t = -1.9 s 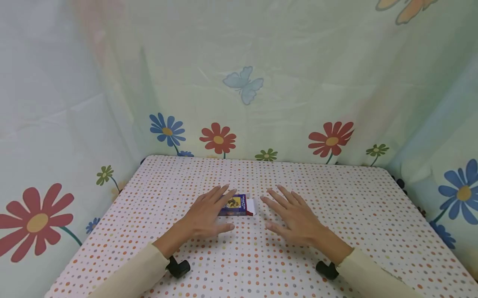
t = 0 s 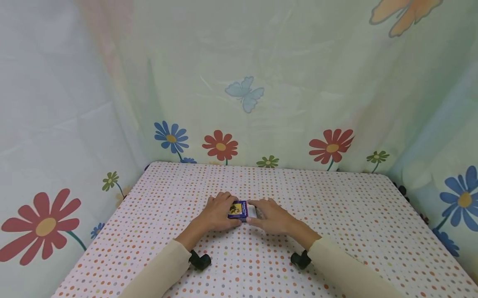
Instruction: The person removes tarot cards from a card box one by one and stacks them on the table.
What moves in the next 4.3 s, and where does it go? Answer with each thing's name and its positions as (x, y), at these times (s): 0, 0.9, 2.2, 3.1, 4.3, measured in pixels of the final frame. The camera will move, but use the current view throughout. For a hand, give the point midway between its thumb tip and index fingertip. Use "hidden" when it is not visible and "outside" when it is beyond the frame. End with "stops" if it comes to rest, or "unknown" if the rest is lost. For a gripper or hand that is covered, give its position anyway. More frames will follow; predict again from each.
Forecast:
purple tarot card box: (236, 209) (237, 219) (234, 230) (232, 229) (229, 225)
left hand: (251, 210) (252, 219) (250, 229) (248, 228) (246, 226)
right hand: (257, 210) (262, 216) (259, 226) (259, 224) (266, 221)

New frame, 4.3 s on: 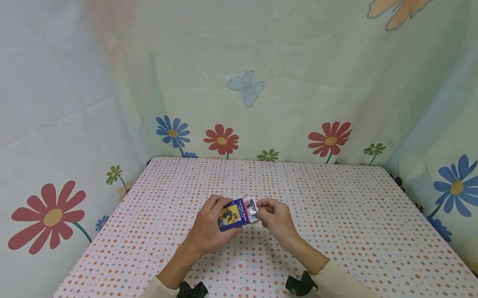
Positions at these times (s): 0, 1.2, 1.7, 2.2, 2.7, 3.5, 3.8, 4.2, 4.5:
tarot card with red-robed figure on dark background: (251, 209) (250, 206) (253, 205) (258, 203) (263, 201) (269, 207) stops
right hand: (267, 211) (271, 204) (277, 201) (281, 196) (283, 189) (286, 191) (282, 194) stops

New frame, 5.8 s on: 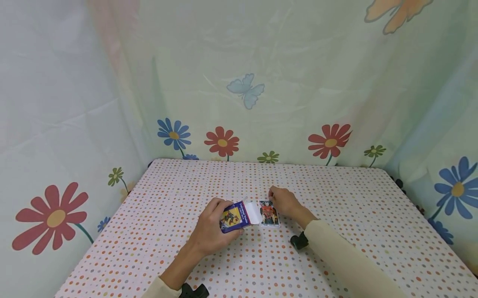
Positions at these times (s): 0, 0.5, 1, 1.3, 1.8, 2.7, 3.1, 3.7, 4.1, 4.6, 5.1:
right hand: (280, 199) (277, 196) (274, 196) (273, 196) (271, 194) (259, 211) (259, 216) (259, 217) (260, 217) stops

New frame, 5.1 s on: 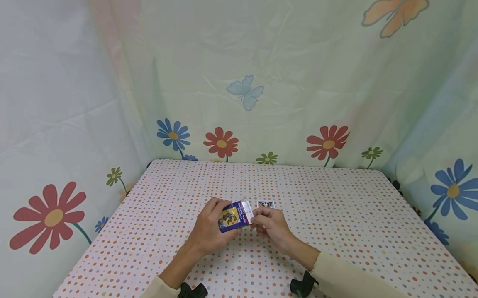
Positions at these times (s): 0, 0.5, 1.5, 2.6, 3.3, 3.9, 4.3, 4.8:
tarot card with red heart: (247, 211) (248, 211) (249, 210) (256, 209) (265, 210) stops
right hand: (261, 220) (263, 217) (269, 211) (278, 205) (284, 199) stops

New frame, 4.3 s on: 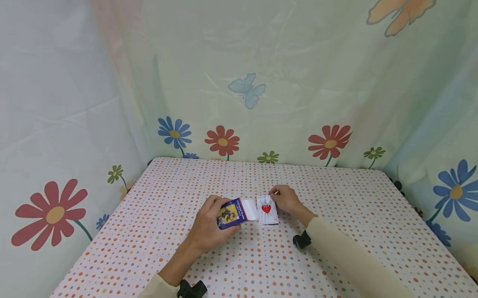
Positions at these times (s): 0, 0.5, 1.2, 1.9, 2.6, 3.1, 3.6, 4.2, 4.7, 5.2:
right hand: (281, 195) (282, 198) (282, 200) (282, 205) (282, 213) (283, 213) (283, 213) (283, 203) (282, 194) (270, 198)

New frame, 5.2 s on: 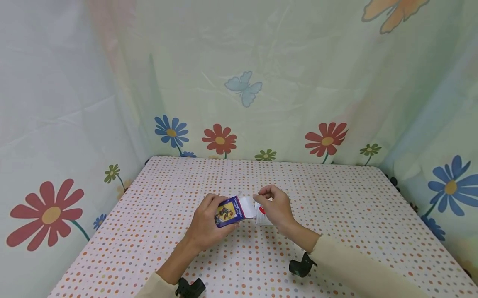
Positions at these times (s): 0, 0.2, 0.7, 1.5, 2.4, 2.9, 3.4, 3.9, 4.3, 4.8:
white tarot card with red and yellow figure: hidden hidden hidden hidden (244, 206) (247, 206) (248, 205) (249, 204) (250, 203) (255, 203)
right hand: (267, 196) (264, 197) (257, 205) (257, 214) (260, 214) (265, 211) (267, 208) (270, 205) (273, 202) (279, 197)

